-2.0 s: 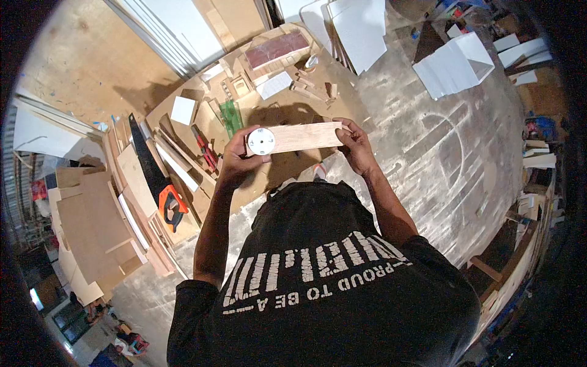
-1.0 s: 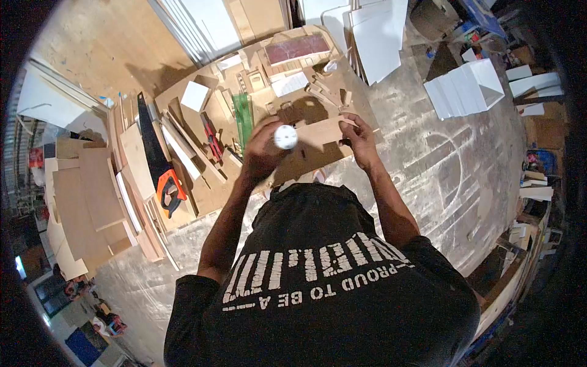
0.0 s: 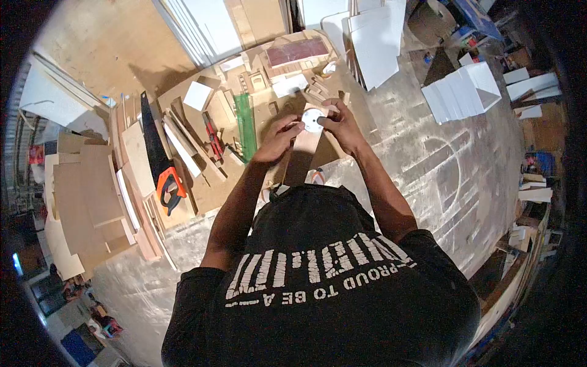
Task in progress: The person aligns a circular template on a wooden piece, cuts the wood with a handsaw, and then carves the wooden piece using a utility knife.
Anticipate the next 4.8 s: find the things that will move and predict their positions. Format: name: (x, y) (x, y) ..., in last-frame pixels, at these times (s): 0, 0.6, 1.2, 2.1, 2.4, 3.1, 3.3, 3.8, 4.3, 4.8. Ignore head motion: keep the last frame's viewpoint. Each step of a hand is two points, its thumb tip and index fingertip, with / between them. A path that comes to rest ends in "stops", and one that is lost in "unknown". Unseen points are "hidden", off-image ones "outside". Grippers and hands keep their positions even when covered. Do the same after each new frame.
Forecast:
light wooden plank: (303, 151) (293, 152) (298, 157) (295, 158) (294, 154) (278, 129) (277, 128) (276, 131) (276, 138) (269, 143)
white circular template: (313, 120) (300, 117) (295, 117) (291, 117) (288, 110) (266, 100) (265, 98) (264, 99) (261, 106) (249, 113)
left hand: (302, 123)/(303, 123) (286, 119)/(291, 120) (281, 120)/(299, 116) (275, 115)/(296, 113) (269, 108)/(294, 105) (247, 102)/(274, 97) (242, 100)/(270, 93) (240, 102)/(268, 94) (240, 109)/(264, 100) (231, 119)/(249, 109)
right hand: (318, 120)/(321, 105) (300, 131)/(306, 107) (286, 126)/(310, 124) (288, 133)/(298, 107) (285, 126)/(296, 100) (271, 146)/(283, 133) (269, 145)/(277, 137) (270, 144)/(273, 138) (281, 141)/(280, 145) (272, 152)/(272, 146)

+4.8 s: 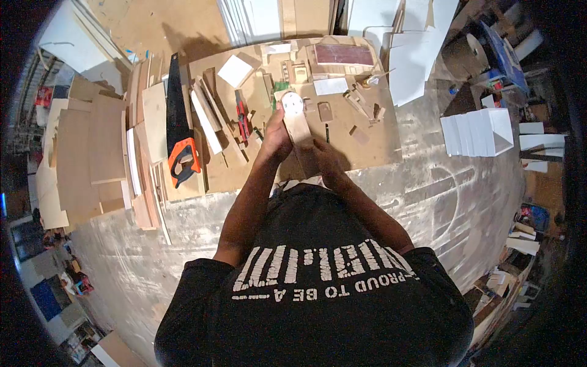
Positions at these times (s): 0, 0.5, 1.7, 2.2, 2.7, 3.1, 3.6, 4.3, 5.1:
light wooden plank: (301, 138) (280, 136) (336, 141) (335, 137) (343, 142) (343, 142) (348, 143) (406, 141) (412, 146)
white circular template: (292, 104) (231, 104) (255, 127) stops
orange-handled handsaw: (178, 126) (178, 126) (174, 128) (177, 125) (302, 136) (454, 203) (440, 230) (439, 223) (475, 195)
left hand: (277, 105)/(296, 100) (215, 107)/(229, 98) (186, 155)/(165, 161) (168, 170)/(169, 172) (265, 210)/(261, 201) (435, 228)/(431, 222) (334, 147)/(344, 128) (400, 152)/(401, 135) (407, 152)/(406, 138)
right hand: (305, 148)/(304, 142) (290, 165)/(302, 138) (341, 153)/(345, 130) (343, 156)/(358, 137) (321, 242)/(311, 229) (417, 226)/(443, 208) (441, 233)/(442, 230) (447, 244)/(446, 239) (473, 226)/(464, 230)

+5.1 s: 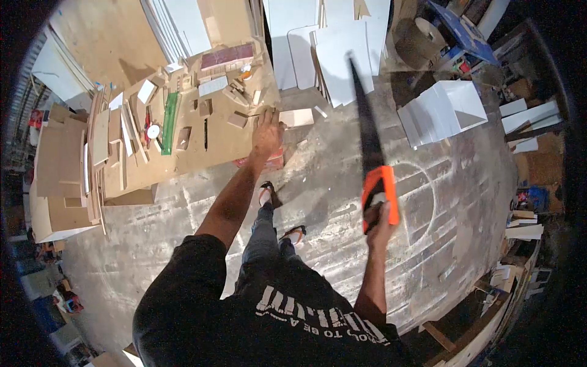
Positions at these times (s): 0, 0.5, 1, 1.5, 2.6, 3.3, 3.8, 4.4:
light wooden plank: (287, 119) (291, 117) (290, 117) (290, 118) (195, 180) (147, 199) (142, 178) (268, 128)
orange-handled handsaw: (372, 151) (299, 149) (297, 160) (301, 161) (124, 121) (124, 128) stops
green transparent ruler: (170, 123) (170, 123) (170, 123) (170, 123) (170, 123) (171, 122) (200, 126) (327, 144)
dark pencil: (205, 134) (205, 134) (205, 134) (205, 134) (205, 134) (205, 134) (205, 134) (319, 124)
left hand: (283, 127)/(277, 112) (287, 124)/(277, 110) (285, 124)/(277, 111) (286, 123)/(277, 111) (220, 187)/(211, 168) (150, 210)/(138, 208) (144, 188)/(133, 186) (262, 143)/(252, 123)
right hand: (388, 201)/(378, 210) (309, 183)/(312, 171) (300, 193)/(306, 178) (306, 197)/(311, 184) (130, 143)/(119, 132) (166, 114)/(175, 103) (192, 132)/(205, 123) (315, 135)/(320, 135)

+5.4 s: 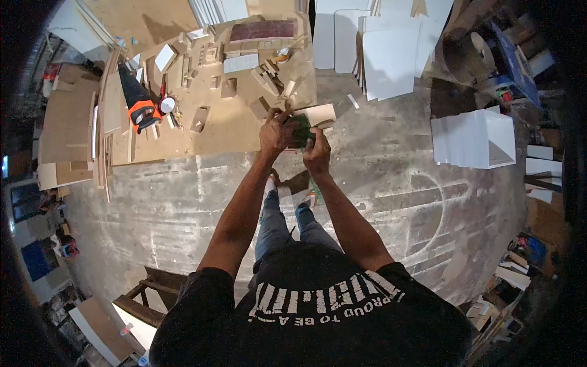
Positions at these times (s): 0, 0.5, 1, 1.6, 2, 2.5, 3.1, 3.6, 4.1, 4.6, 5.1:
green transparent ruler: (304, 142) (304, 154) (306, 153) (308, 157) (308, 152) stops
dark pencil: hidden hidden hidden hidden (353, 92) (312, 110) (321, 133) (323, 143) (320, 117) (309, 120) (321, 118)
right hand: (309, 139)/(312, 127) (310, 149)/(312, 147) (312, 146)/(314, 144) (294, 112)/(299, 112) (352, 85)/(351, 81) (306, 114)/(305, 108) (311, 135)/(319, 132) (319, 142)/(321, 144) (322, 118)/(320, 117) (312, 125)/(310, 114) (325, 126)/(323, 119)

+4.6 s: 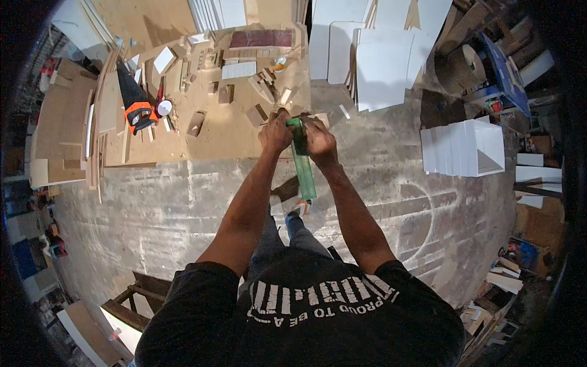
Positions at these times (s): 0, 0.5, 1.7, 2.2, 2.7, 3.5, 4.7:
light wooden plank: (312, 121) (306, 123) (308, 123) (292, 121) (287, 120) hidden (316, 129)
orange-handled handsaw: (133, 97) (133, 97) (133, 97) (133, 97) (133, 97) (133, 94) (356, 178)
green transparent ruler: (302, 161) (302, 159) (303, 137) (288, 168) (282, 159) (166, 90) (166, 90)
dark pencil: (304, 128) (315, 126) (206, 106) (192, 100) stops
left hand: (293, 127)/(287, 120) (292, 126)/(287, 118) (292, 128)/(292, 118) (283, 130)/(281, 119) (279, 122)/(274, 104) (264, 128)/(263, 112) (308, 136)/(300, 117)
right hand: (307, 133)/(306, 122) (319, 134)/(318, 127) (212, 106)/(214, 97) (286, 163)/(297, 150) (280, 149)/(285, 150) (141, 129)/(126, 119) (358, 219)/(367, 205)

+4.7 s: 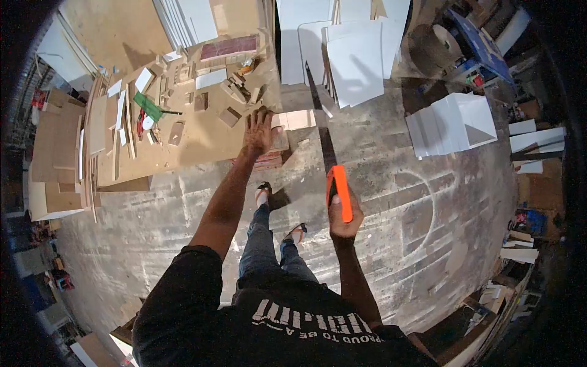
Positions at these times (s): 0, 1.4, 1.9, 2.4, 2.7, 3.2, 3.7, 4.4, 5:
orange-handled handsaw: (330, 156) (291, 169) (295, 174) (293, 157) (289, 140) (287, 136) (287, 140) (284, 121) (284, 120)
right hand: (337, 194)/(345, 179) (290, 208)/(300, 196) (296, 211)/(304, 199) (290, 197)/(306, 180) (284, 172)/(298, 156) (284, 164)/(294, 150) (282, 172)/(295, 155) (280, 148)/(291, 129) (279, 139)/(288, 122)

